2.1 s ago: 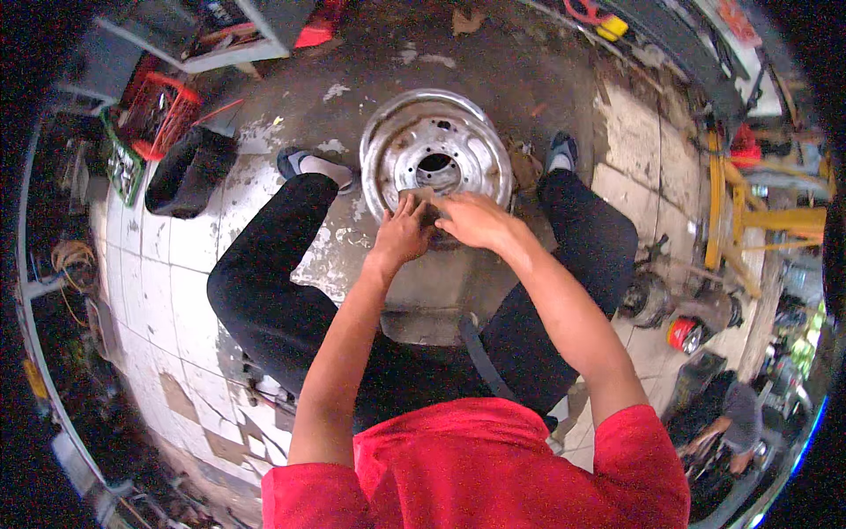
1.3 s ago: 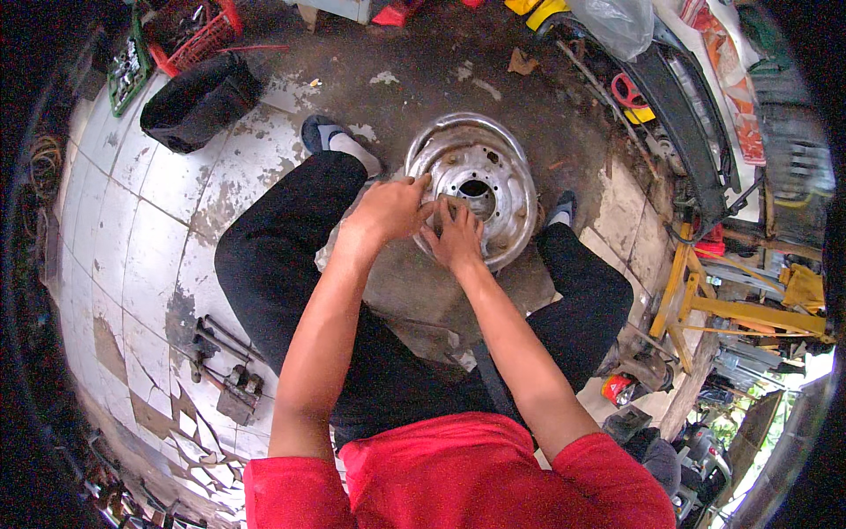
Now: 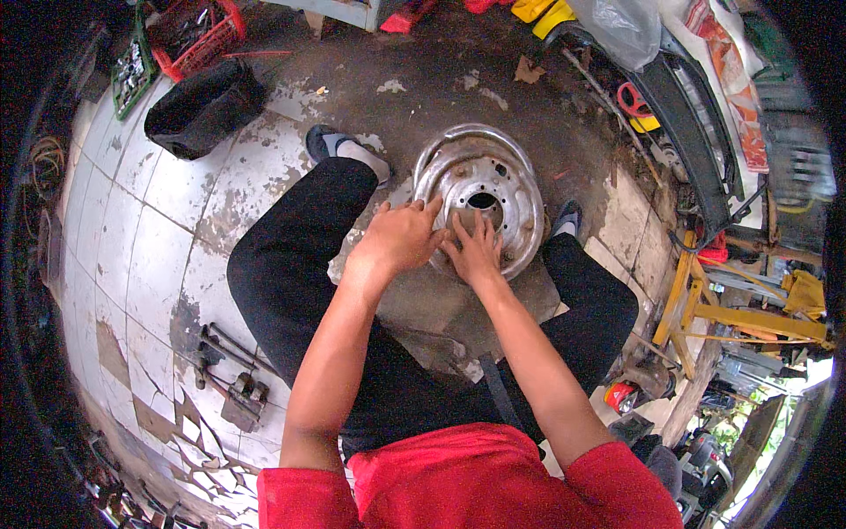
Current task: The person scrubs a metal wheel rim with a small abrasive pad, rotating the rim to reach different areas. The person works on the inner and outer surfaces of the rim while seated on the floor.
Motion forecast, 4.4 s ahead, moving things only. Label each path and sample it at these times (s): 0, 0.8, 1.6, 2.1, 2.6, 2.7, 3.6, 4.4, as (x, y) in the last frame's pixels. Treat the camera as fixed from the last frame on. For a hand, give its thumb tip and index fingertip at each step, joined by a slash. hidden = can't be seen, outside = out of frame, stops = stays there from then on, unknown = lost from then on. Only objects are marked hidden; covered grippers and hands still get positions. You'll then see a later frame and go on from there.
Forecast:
left hand: (442, 232)/(435, 197) (442, 232)/(435, 198) (445, 238)/(435, 205) (439, 243)/(426, 206) (434, 232)/(427, 201) (435, 229)/(429, 200) (446, 187)/(439, 164) (440, 226)/(434, 203)
right hand: (442, 244)/(455, 214) (443, 247)/(453, 213) (446, 231)/(453, 203) (435, 242)/(449, 203) (453, 260)/(458, 224) (449, 258)/(459, 223) (458, 218)/(457, 206) (479, 228)/(474, 217)

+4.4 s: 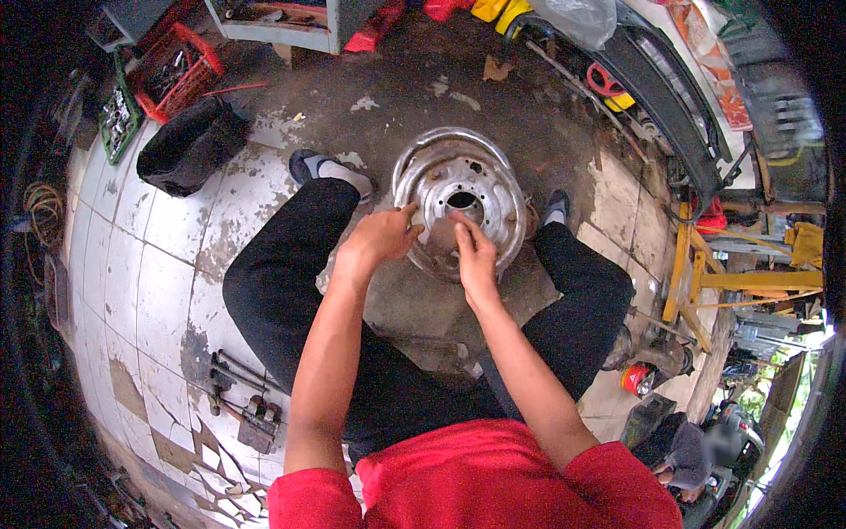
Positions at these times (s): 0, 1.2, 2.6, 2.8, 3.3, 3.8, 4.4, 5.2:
reddish-brown sandpaper piece: (447, 231) (487, 251) (494, 280) (494, 276) (491, 273) (462, 221) (445, 221) (450, 222)
left hand: (419, 228)/(413, 208) (475, 241)/(469, 246) (482, 263)/(468, 256) (479, 257)/(466, 252) (469, 257)/(457, 257) (372, 175)/(385, 168) (391, 174)/(408, 170) (358, 178)/(374, 170)
right hand: (457, 226)/(452, 216) (499, 261)/(489, 255) (495, 264)/(484, 261) (502, 252)/(489, 247) (501, 254)/(485, 249) (451, 231)/(449, 213) (432, 236)/(435, 210) (438, 237)/(437, 215)

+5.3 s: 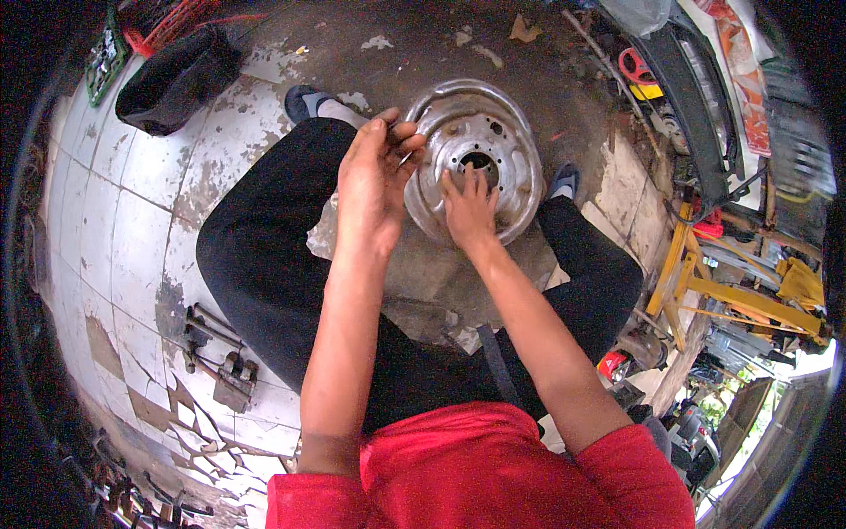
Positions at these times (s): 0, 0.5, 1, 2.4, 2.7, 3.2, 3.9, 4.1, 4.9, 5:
reddish-brown sandpaper piece: (459, 183) (461, 171) (459, 167) (461, 192) (459, 192) (461, 182) (457, 167) (488, 177) (448, 189) (463, 168)
left hand: (374, 122)/(393, 113) (375, 123)/(392, 115) (371, 122)/(389, 114) (366, 129)/(391, 117) (358, 127)/(382, 116) (360, 123)/(384, 113) (371, 124)/(395, 115) (379, 119)/(398, 114) (415, 125)/(426, 124) (417, 122)/(428, 120)
right hand: (447, 193)/(447, 169) (446, 188)/(446, 161) (449, 185)/(445, 162) (449, 204)/(450, 178) (446, 205)/(447, 179) (448, 192)/(446, 169) (448, 175)/(448, 152) (481, 182)/(484, 162) (442, 201)/(438, 180) (453, 183)/(454, 164)

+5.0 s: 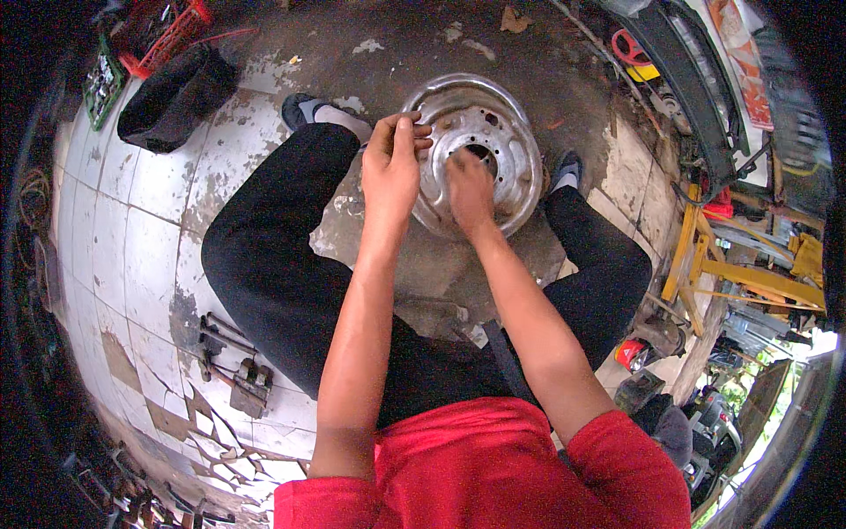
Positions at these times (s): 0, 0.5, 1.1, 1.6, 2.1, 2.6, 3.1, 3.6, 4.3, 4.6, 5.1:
reddish-brown sandpaper piece: (460, 164) (451, 161) (452, 161) (457, 181) (451, 178) (445, 178) (447, 181) (452, 176) stops
left hand: (403, 121)/(415, 118) (405, 120)/(419, 122) (406, 131)/(414, 132) (421, 146)/(420, 144) (405, 136)/(411, 133) (407, 139)/(414, 136) (399, 140)/(408, 138) (405, 138)/(413, 137) (404, 137)/(414, 135) (408, 139)/(416, 138) (408, 141)/(415, 141)
right hand: (451, 180)/(450, 160) (453, 177)/(445, 154) (453, 172)/(449, 150) (448, 202)/(442, 176) (424, 196)/(442, 165) (432, 198)/(442, 166) (428, 203)/(438, 172) (431, 206)/(440, 169) (437, 199)/(443, 163) (435, 192)/(443, 156) (424, 190)/(441, 159)

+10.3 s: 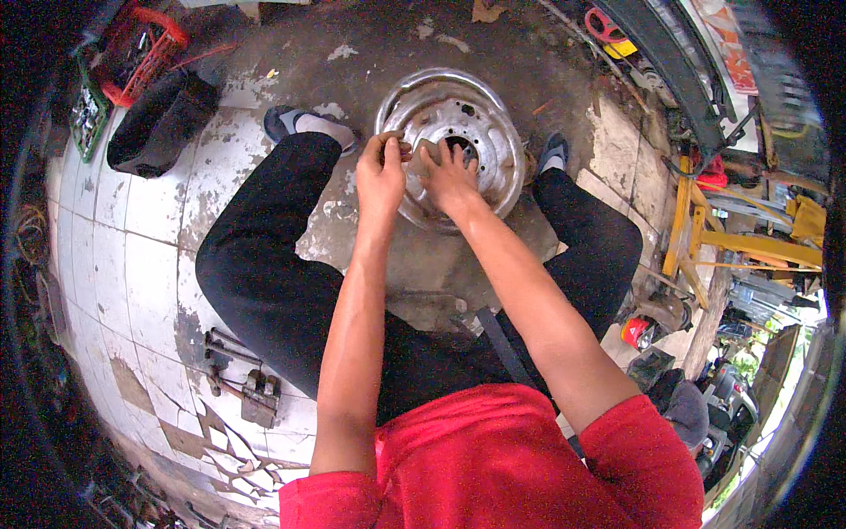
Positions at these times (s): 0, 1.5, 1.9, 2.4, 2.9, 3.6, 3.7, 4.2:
left hand: (391, 139)/(400, 136) (395, 142)/(402, 139) (398, 143)/(405, 142) (399, 142)/(406, 139) (394, 147)/(399, 144) (422, 209)/(417, 210) (415, 211)/(412, 212) (430, 221)/(419, 218)

